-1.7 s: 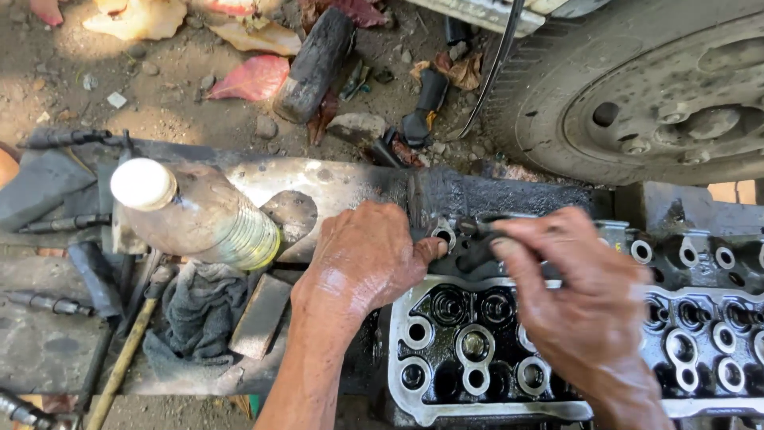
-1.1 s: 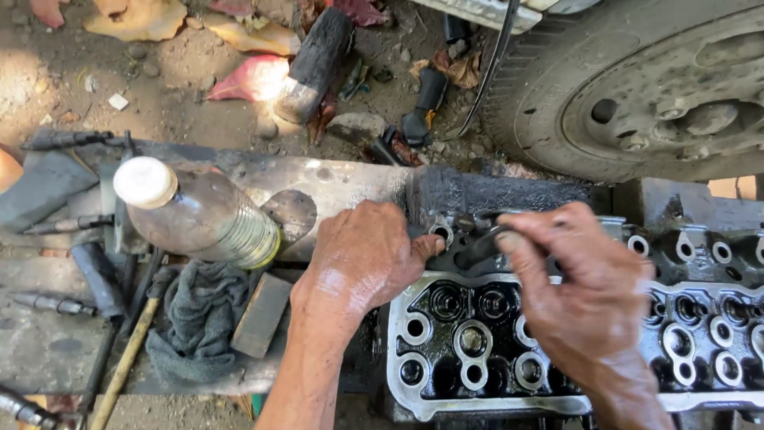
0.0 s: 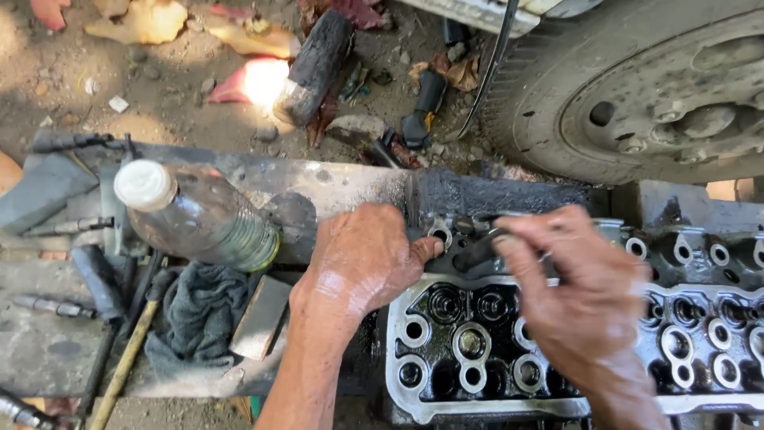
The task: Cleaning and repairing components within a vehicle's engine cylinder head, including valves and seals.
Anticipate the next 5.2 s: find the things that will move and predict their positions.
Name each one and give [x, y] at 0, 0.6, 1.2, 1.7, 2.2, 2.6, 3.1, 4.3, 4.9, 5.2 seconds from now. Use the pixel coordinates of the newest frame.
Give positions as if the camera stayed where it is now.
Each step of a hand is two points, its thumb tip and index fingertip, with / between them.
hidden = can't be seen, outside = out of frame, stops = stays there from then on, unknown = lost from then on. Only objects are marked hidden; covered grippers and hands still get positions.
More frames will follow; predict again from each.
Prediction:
short black rubber hose: [477, 251] [475, 254] [466, 256] [475, 252] [472, 250] [460, 257] [466, 260] [485, 243] stops
left hand: [432, 245]/[382, 251] [433, 248]/[384, 256] [436, 244]/[383, 255] [430, 246]/[382, 255] [430, 246]/[380, 256] [432, 246]/[382, 255] [431, 252]/[381, 259] [428, 251]/[369, 262] [427, 254]/[368, 268] [426, 254]/[365, 268]
right hand: [504, 237]/[503, 221] [491, 248]/[489, 231] [480, 251]/[474, 233] [464, 266]/[466, 240] [472, 254]/[472, 234] [479, 248]/[477, 233] [483, 250]/[482, 232] [475, 254]/[481, 243] [479, 256]/[478, 229] [486, 248]/[478, 223]

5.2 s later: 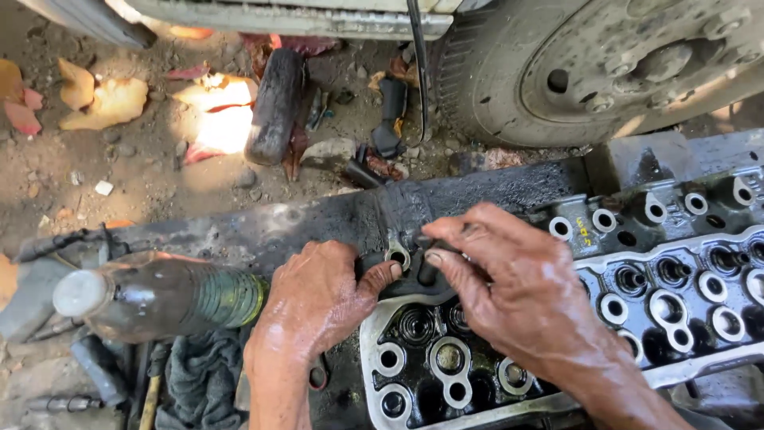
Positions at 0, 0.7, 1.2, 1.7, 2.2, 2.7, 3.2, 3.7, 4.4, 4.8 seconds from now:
left hand: [391, 272]/[337, 297] [392, 269]/[339, 296] [392, 267]/[341, 291] [391, 266]/[341, 288] [392, 267]/[343, 288] [387, 275]/[343, 292] [389, 271]/[337, 298] [396, 263]/[345, 284] [377, 265]/[377, 207] [12, 301]/outside
right hand: [431, 261]/[419, 238] [421, 281]/[431, 270] [425, 275]/[430, 275] [424, 272]/[430, 266] [428, 276]/[435, 275] [424, 277]/[429, 270] [423, 273]/[434, 276] [427, 271]/[433, 264] [429, 245]/[425, 228] [425, 244]/[435, 244]

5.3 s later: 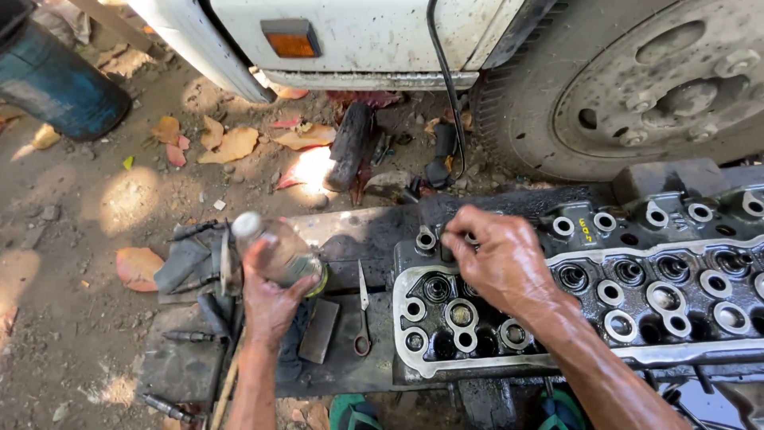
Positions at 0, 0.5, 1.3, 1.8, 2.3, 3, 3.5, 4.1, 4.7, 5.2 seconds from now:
clear plastic bottle with white cap: [283, 254] [314, 268] [306, 269] [309, 265] [274, 229] [254, 259] stops
left hand: [317, 283]/[271, 240] [306, 303]/[312, 229] [321, 271]/[329, 229] [315, 282]/[328, 226] [316, 262]/[266, 218] [255, 242]/[190, 207] [414, 257]/[398, 234] [421, 254]/[394, 263] [421, 262]/[389, 282] [422, 260]/[390, 278]

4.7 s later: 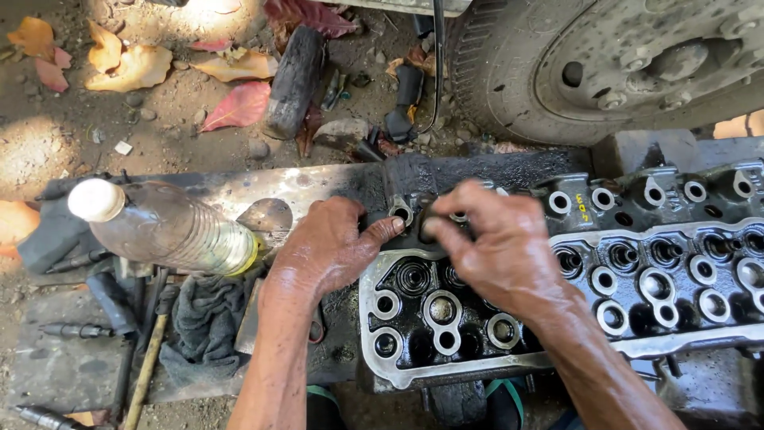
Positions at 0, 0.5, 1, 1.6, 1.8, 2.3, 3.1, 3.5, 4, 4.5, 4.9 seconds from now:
left hand: [392, 229]/[353, 251] [393, 227]/[354, 246] [394, 222]/[389, 189] [412, 229]/[436, 211] [409, 223]/[435, 199] [417, 210]/[439, 192] [418, 209]/[439, 192] [411, 224]/[437, 201] [411, 218]/[442, 187] [413, 210]/[445, 187] [408, 220]/[431, 207]
right hand: [437, 220]/[441, 208] [434, 216]/[442, 205] [430, 231]/[436, 222] [438, 231]/[429, 228] [437, 224]/[435, 219] [440, 216]/[441, 214] [440, 215]/[439, 210] [445, 222]/[435, 213] [450, 213]/[441, 204] [441, 210]/[427, 197] [444, 223]/[438, 217]

